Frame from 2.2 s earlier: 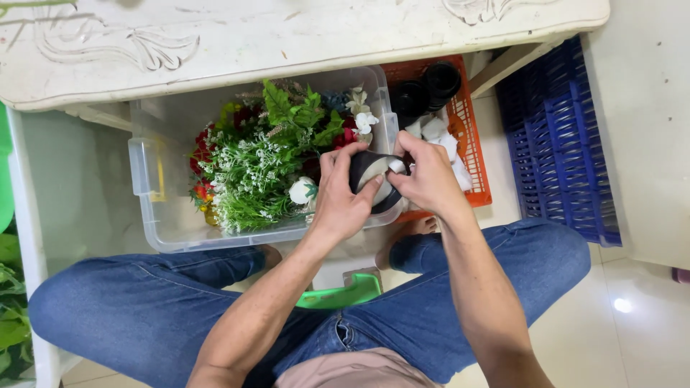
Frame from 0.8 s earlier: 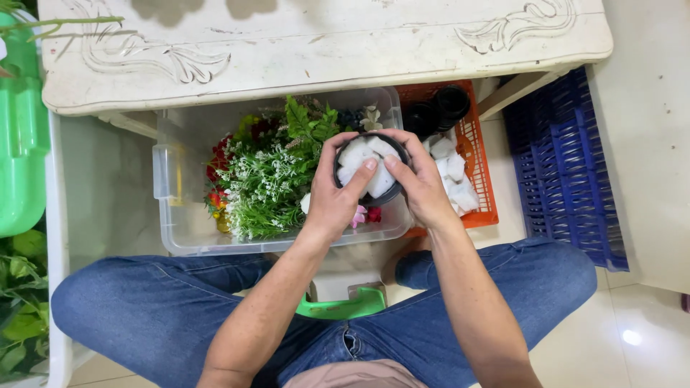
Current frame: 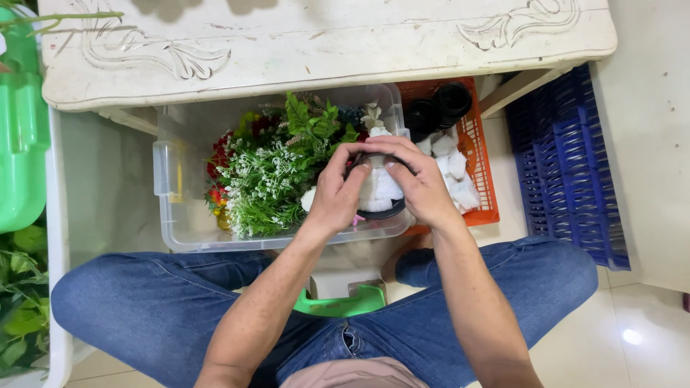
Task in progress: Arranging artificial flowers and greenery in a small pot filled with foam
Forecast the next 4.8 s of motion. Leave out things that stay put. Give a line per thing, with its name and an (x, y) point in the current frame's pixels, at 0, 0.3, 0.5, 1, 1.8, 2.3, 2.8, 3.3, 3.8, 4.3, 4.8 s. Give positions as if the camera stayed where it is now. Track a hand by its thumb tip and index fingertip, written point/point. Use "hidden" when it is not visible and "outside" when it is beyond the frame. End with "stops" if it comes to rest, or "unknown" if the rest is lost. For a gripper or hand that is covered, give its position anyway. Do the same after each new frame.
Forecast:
small black pot filled with white foam: (377, 185) (380, 177) (378, 170) (352, 132) (344, 147) (339, 153) (343, 160) (340, 157) (339, 156) (344, 149) (340, 160)
left hand: (365, 165)/(374, 148) (367, 162)/(372, 142) (368, 159)/(367, 135) (342, 116)/(343, 109) (341, 165)/(333, 120) (336, 142)/(333, 130) (334, 137)/(339, 137) (341, 145)/(335, 135) (337, 148)/(330, 132) (336, 158)/(337, 130) (335, 134)/(341, 131)
right hand: (388, 162)/(365, 148) (387, 153)/(371, 139) (384, 147)/(371, 130) (364, 122)/(364, 77) (346, 167)/(339, 109) (339, 163)/(330, 115) (347, 137)/(341, 131) (339, 157)/(336, 116) (349, 151)/(338, 122) (359, 127)/(343, 120) (350, 135)/(342, 132)

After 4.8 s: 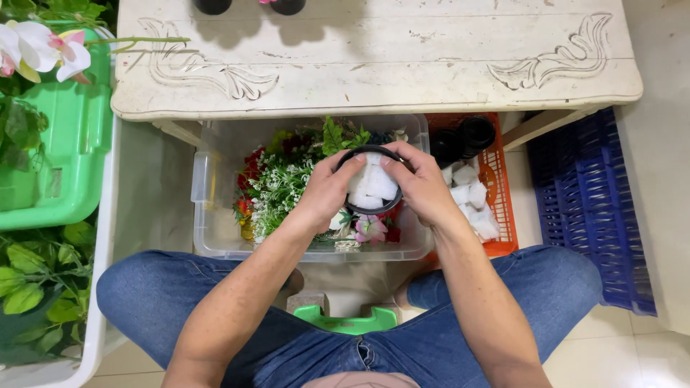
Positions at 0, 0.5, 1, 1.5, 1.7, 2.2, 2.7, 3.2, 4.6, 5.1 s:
small black pot filled with white foam: (372, 181) (371, 172) (372, 172) (371, 173) (372, 178) (369, 173) (362, 162) (330, 142) (217, 148) (208, 147)
left hand: (369, 158)/(373, 155) (366, 186)/(371, 166) (362, 191)/(372, 163) (363, 177)/(366, 156) (364, 181)/(362, 155) (363, 156)/(361, 149) (353, 157)/(353, 144) (323, 142)/(329, 129) (207, 154)/(208, 127) (206, 150)/(207, 128)
right hand: (383, 159)/(375, 156) (382, 182)/(374, 141) (381, 186)/(370, 146) (375, 183)/(369, 143) (374, 188)/(370, 144) (380, 163)/(374, 140) (406, 138)/(379, 133) (353, 201)/(360, 201) (364, 164)/(357, 159) (370, 176)/(358, 139)

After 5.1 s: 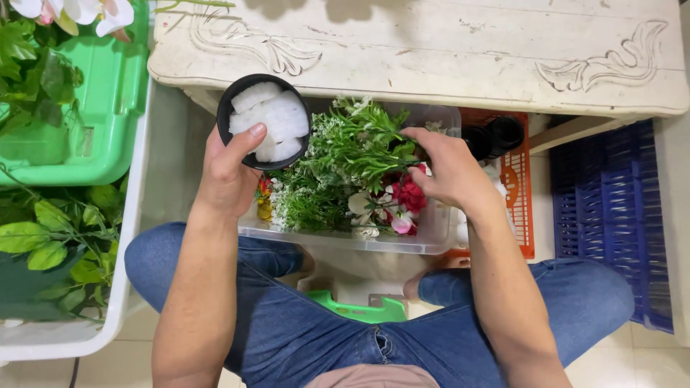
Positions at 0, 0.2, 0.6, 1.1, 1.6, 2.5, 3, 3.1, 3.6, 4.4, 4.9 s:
small black pot filled with white foam: (264, 122) (289, 151) (340, 210) (380, 206) (356, 206) (367, 192) (386, 205) (375, 194) (421, 162) (419, 165) (429, 188)
forked green sprig with tiny white flowers: (369, 145) (382, 135) (403, 116) (403, 119) (535, 66) (387, 88) (429, 60) (451, 55) (513, 9) (603, 52) (597, 75)
bushy green sprig with tiny white flowers: (343, 151) (355, 143) (361, 136) (367, 135) (327, 108) hidden hidden hidden hidden hidden hidden
left hand: (263, 124)/(264, 102) (292, 156)/(297, 133) (349, 214)/(365, 191) (364, 206)/(391, 194) (359, 210)/(360, 164) (371, 199)/(380, 147) (390, 213)/(403, 147) (377, 192)/(387, 137) (425, 201)/(428, 148) (435, 208)/(412, 140) (423, 232)/(427, 154)
right hand: (411, 167)/(402, 129) (435, 159)/(429, 122) (440, 164)/(432, 138) (433, 168)/(420, 179) (526, 126)/(494, 124) (393, 186)/(394, 179) (403, 167)/(406, 160) (416, 160)/(418, 153) (464, 122)/(469, 96) (531, 112)/(531, 99) (512, 125)/(514, 110)

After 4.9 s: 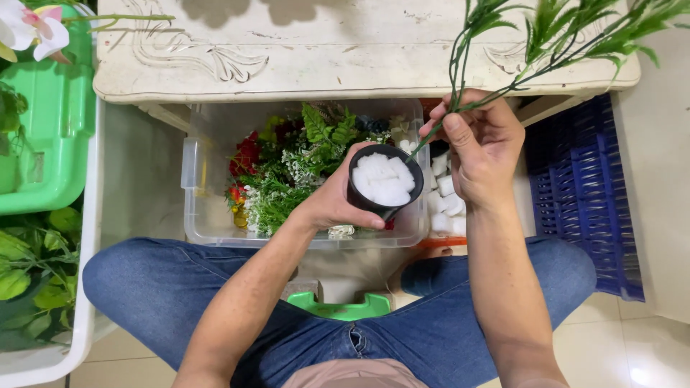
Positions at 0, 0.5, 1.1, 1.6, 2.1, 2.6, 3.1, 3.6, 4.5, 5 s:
forked green sprig with tiny white flowers: (523, 54) (472, 54) (458, 59) (450, 64) (421, 60) (403, 64) (392, 64) (399, 63) (393, 64) (423, 68)
left hand: (380, 226)/(380, 148) (391, 229)/(391, 160) (394, 227)/(392, 163) (399, 223)/(392, 165) (398, 212)/(387, 164) (392, 207)/(379, 158) (386, 206)/(377, 158) (392, 210)/(382, 154) stops
right hand: (449, 111)/(452, 96) (416, 123)/(418, 110) (418, 117)/(417, 104) (411, 121)/(411, 108) (392, 128)/(391, 120) (379, 141)/(382, 134) (375, 149)/(379, 137) (376, 152)/(379, 138) (374, 148)/(376, 139) (373, 155)/(374, 149)

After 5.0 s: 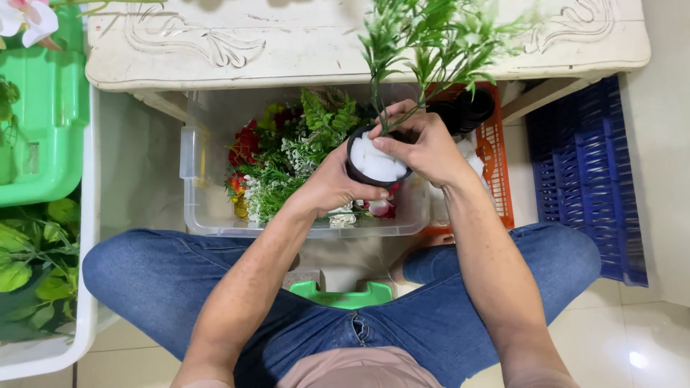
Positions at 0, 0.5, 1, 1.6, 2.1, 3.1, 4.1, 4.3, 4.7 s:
small black pot filled with white foam: (378, 157) (380, 161) (374, 153) (321, 117) (321, 118) (326, 139) (337, 119) (327, 118) (345, 132)
forked green sprig with tiny white flowers: (426, 48) (414, 51) (398, 37) (312, 26) (317, 32) (313, 18) outside outside outside
bushy green sprig with tiny white flowers: hidden hidden hidden (363, 157) (359, 188) (401, 102) (376, 67) (426, 51) (494, 17)
left hand: (394, 197)/(384, 145) (390, 205)/(381, 146) (382, 198)/(374, 136) (343, 161)/(321, 100) (341, 163)/(322, 103) (340, 192)/(332, 122) (360, 156)/(311, 89) (359, 156)/(321, 100) (360, 157)/(328, 95)
right hand: (374, 141)/(376, 135) (375, 151)/(377, 140) (372, 125)/(374, 115) (354, 169)/(360, 139) (384, 184)/(365, 153) (419, 151)/(401, 121) (354, 153)/(405, 92) (392, 125)/(456, 72) (434, 102)/(448, 69)

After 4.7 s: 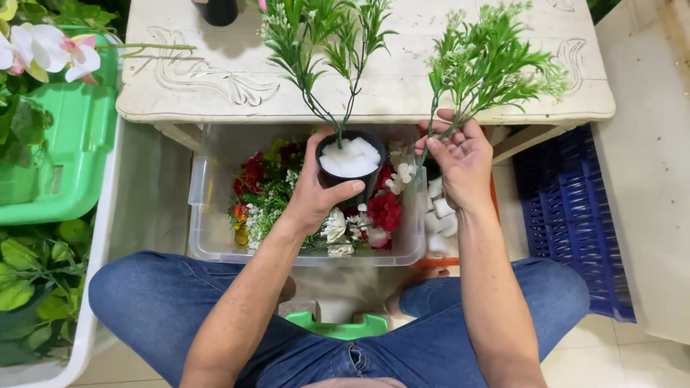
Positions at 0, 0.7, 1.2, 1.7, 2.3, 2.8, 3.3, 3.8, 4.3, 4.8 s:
small black pot filled with white foam: (350, 164) (380, 186) (393, 198) (396, 201) (396, 204) (390, 202) (385, 197) (379, 191) (377, 197) (360, 204)
forked green sprig with tiny white flowers: (326, 54) (366, 82) (370, 101) (381, 112) (377, 115) (377, 112) (368, 107) (366, 102) (356, 96) (309, 108)
bushy green sprig with tiny white flowers: (480, 73) (567, 102) (519, 103) (500, 103) (490, 106) (475, 106) (454, 105) (445, 106) (445, 100) (430, 110)
left hand: (364, 186)/(336, 131) (394, 227)/(372, 166) (415, 235)/(373, 173) (414, 232)/(386, 177) (415, 234)/(385, 179) (408, 230)/(373, 174) (405, 227)/(376, 172) (399, 220)/(371, 165) (373, 179)/(363, 151) (344, 154)/(352, 144)
right hand: (430, 140)/(442, 113) (478, 128)/(497, 113) (438, 136)/(450, 128) (433, 137)/(443, 129) (422, 143)/(427, 136) (409, 145)/(416, 141) (400, 149)/(402, 144) (386, 155)/(389, 148) (391, 152)/(392, 144) (371, 164)/(376, 159)

